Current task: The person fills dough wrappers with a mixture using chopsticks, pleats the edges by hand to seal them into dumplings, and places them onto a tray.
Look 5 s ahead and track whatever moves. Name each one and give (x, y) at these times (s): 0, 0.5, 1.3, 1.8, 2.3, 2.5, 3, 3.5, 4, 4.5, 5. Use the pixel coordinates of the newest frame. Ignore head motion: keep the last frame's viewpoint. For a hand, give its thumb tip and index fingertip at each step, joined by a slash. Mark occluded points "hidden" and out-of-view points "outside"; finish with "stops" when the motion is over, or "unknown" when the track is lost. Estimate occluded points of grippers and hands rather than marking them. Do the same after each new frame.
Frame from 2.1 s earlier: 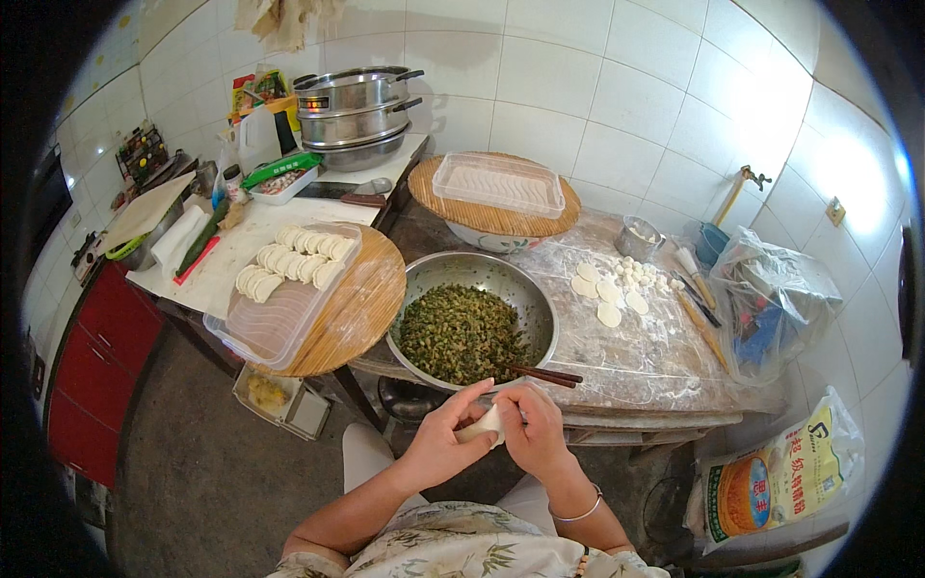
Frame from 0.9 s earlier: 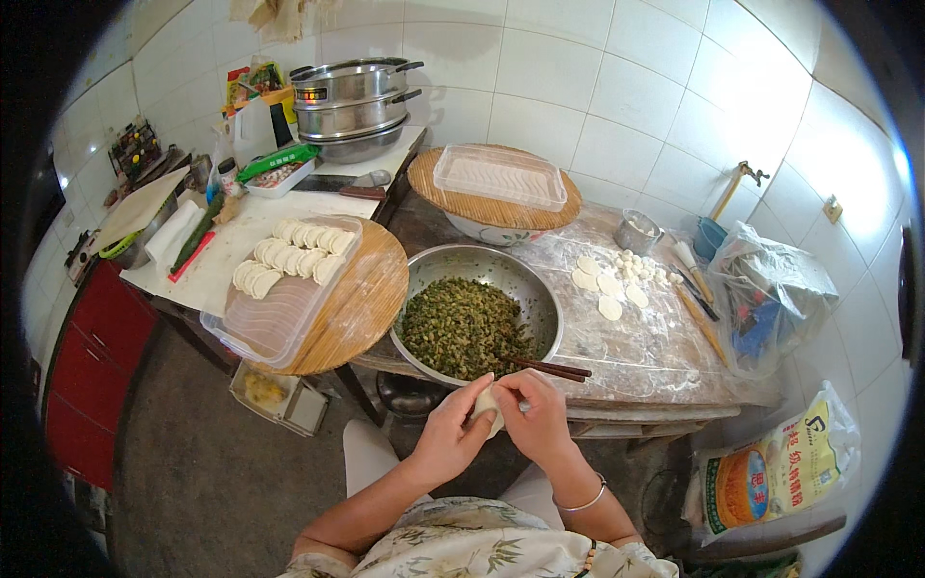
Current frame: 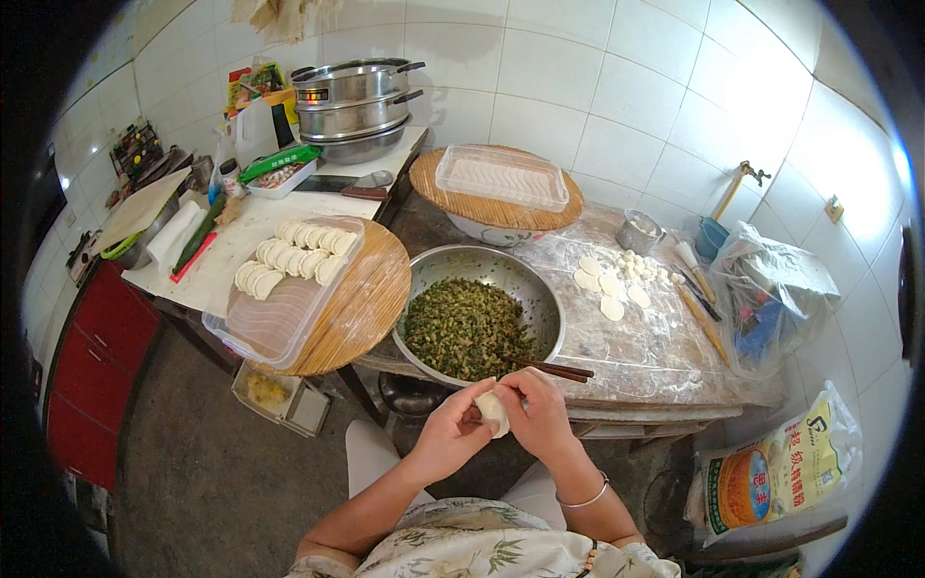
pleated dumpling: (491, 412) (489, 412) (485, 408) (485, 410) (481, 408) (481, 411) (478, 409) (467, 406) (461, 410) (400, 367) (295, 278)
left hand: (494, 428)/(490, 383) (489, 427)/(487, 382) (489, 420)/(487, 389) (489, 420)/(486, 388) (488, 420)/(487, 389) (493, 422)/(491, 394) (487, 418)/(488, 393) (484, 414)/(484, 392) (481, 411)/(482, 395) (375, 339)/(403, 336) (299, 288)/(298, 270)
right hand: (503, 388)/(503, 384) (503, 387)/(500, 385) (501, 392)/(501, 386) (504, 395)/(505, 391) (506, 397)/(506, 391) (505, 398)/(504, 393) (504, 397)/(504, 392) (501, 403)/(499, 396) (491, 404)/(493, 399) (493, 389)/(491, 368) (484, 366)/(484, 357)

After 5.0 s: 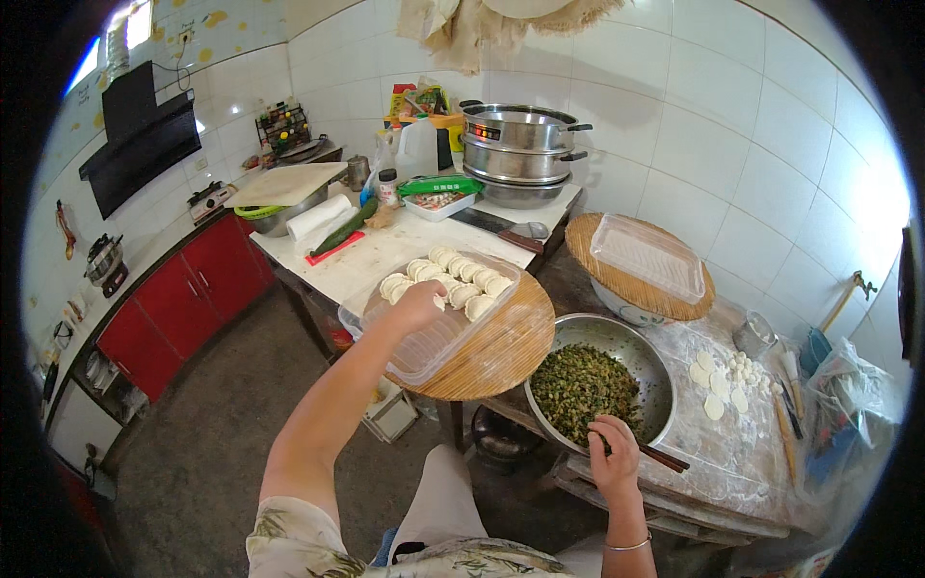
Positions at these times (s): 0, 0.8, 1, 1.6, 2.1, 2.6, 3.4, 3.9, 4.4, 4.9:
round dough wrapper: (740, 400) (740, 400) (740, 400) (740, 400) (740, 400) (738, 401) (730, 458) (718, 463) (731, 450) (698, 469)
round dough wrapper: (705, 361) (705, 361) (705, 361) (705, 361) (705, 361) (706, 360) (696, 430) (679, 431) (691, 425) (667, 443)
round dough wrapper: (699, 374) (699, 374) (699, 374) (699, 374) (699, 374) (692, 377) (665, 448) stops
round dough wrapper: (714, 406) (714, 406) (714, 406) (714, 406) (714, 406) (695, 413) (689, 472) stops
round dough wrapper: (720, 384) (720, 384) (720, 384) (720, 384) (720, 384) (714, 386) (704, 448) stops
left hand: (440, 312)/(443, 296) (416, 310)/(422, 292) (421, 308)/(426, 289) (562, 459)/(571, 451) (675, 459)/(679, 445) (703, 385)/(701, 366) (679, 452)/(679, 433) (668, 418)/(662, 413) (682, 417)/(681, 407) (649, 435)/(644, 428)
right hand: (594, 434)/(597, 426) (590, 436)/(591, 430) (589, 439)/(591, 432) (646, 488)/(651, 478) (742, 460)/(748, 450) (703, 401)/(710, 382) (721, 457)/(719, 446) (729, 452)/(729, 452) (732, 443)/(733, 439) (707, 469)/(710, 468)

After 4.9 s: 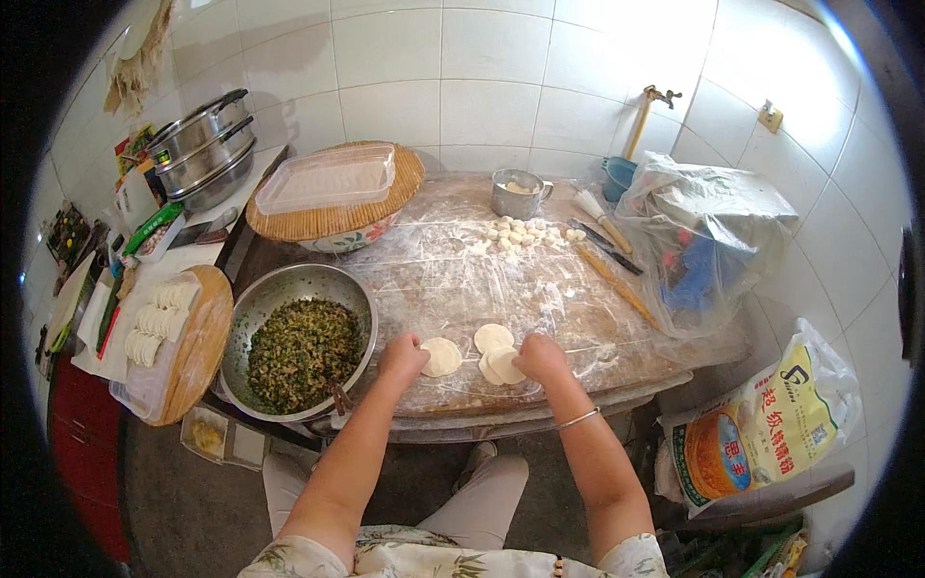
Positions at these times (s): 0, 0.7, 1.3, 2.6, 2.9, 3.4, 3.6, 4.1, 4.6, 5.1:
pair of dark wooden chopsticks: (340, 399) (340, 399) (340, 399) (340, 399) (340, 399) (305, 374) (341, 353) (337, 332) (344, 321) (365, 342)
round dough wrapper: (507, 364) (506, 343) (544, 283) (208, 326) (237, 318) (217, 286) (206, 302) (232, 375) (233, 381) (250, 363)
round dough wrapper: (439, 355) (445, 370) (476, 377) (194, 371) stops
round dough wrapper: (435, 363) (446, 376) (484, 380) (202, 374) stops
round dough wrapper: (493, 370) (500, 347) (542, 289) (192, 334) stops
round dough wrapper: (493, 340) (494, 339) (542, 282) (190, 333) stops
left hand: (423, 354)/(418, 348) (439, 373)/(434, 367) (463, 366)/(460, 343) (192, 344)/(195, 327) (224, 303)/(226, 303) (205, 287)/(210, 288) (189, 293)/(201, 285) (216, 373)/(227, 358) (215, 376)/(231, 361) (228, 354)/(248, 341)
right hand: (520, 358)/(527, 355) (508, 339)/(516, 329) (535, 281)/(537, 263) (276, 312)/(271, 308) (362, 401)/(324, 373) (312, 370)/(317, 371) (356, 336)/(358, 339) (355, 310)/(354, 316) (365, 301)/(360, 307) (407, 322)/(392, 326)

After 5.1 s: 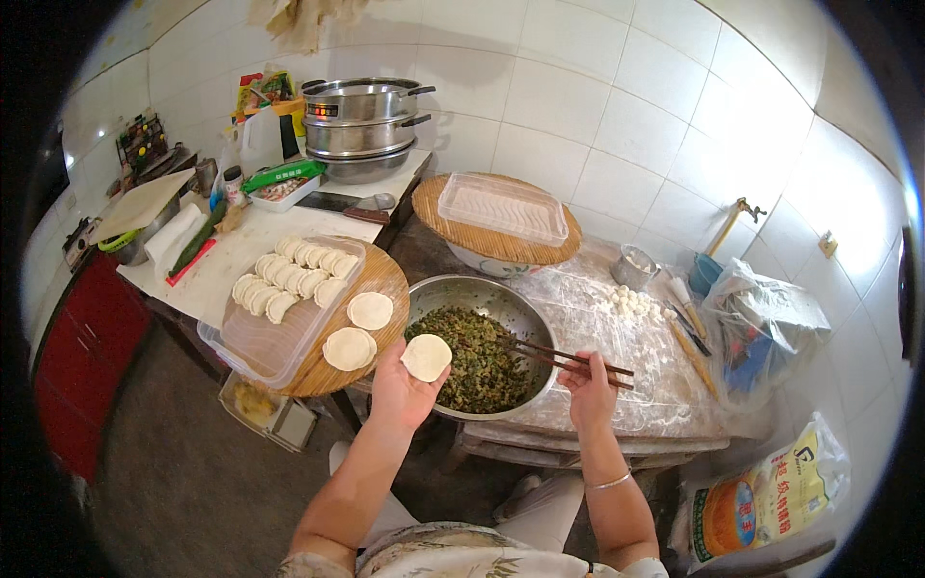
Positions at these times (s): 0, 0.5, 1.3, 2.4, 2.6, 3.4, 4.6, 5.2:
pair of dark wooden chopsticks: (569, 363) (518, 420) (572, 401) (557, 393) (559, 389) (548, 384) (561, 387) (558, 402)
round dough wrapper: (426, 357) (455, 358) (458, 354) (449, 360) (444, 360) (448, 362) (456, 368) (456, 372)
left hand: (399, 341)/(423, 334) (423, 336)/(456, 331) (425, 333)/(457, 332) (416, 338)/(451, 337) (412, 339)/(448, 337) (413, 340)/(451, 339) (416, 348)/(451, 346) (414, 351)/(456, 349)
right hand: (599, 354)/(582, 355) (527, 430)/(524, 420) (599, 424)/(589, 404) (598, 392)/(577, 388) (599, 389)/(579, 386) (596, 386)/(573, 384) (616, 384)/(598, 382) (604, 405)/(584, 403)

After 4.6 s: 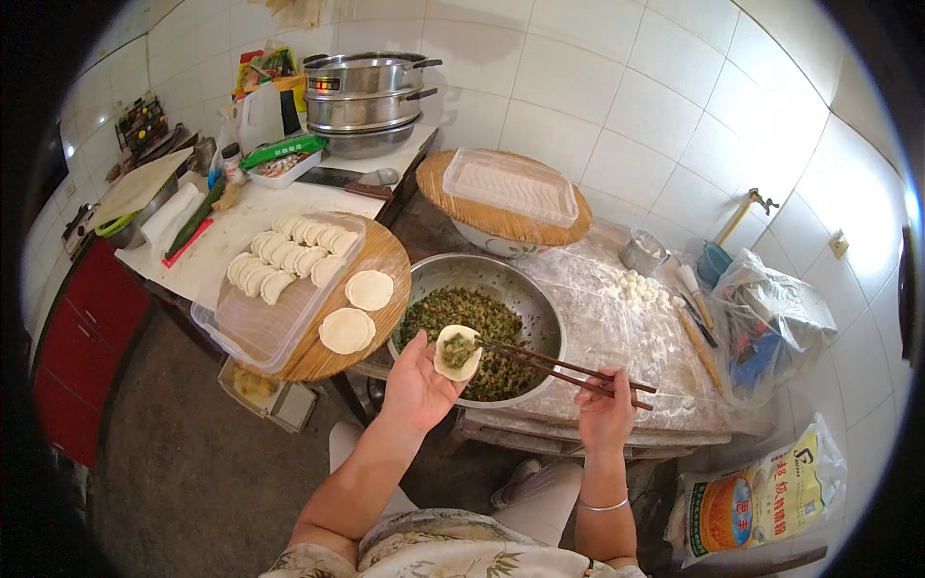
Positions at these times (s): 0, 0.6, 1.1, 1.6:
pair of dark wooden chopsticks: (567, 373) (562, 391) (547, 392) (567, 390)
right hand: (624, 374)/(606, 371) (612, 397)/(591, 394) (602, 392)/(583, 390) (621, 396)/(601, 391)

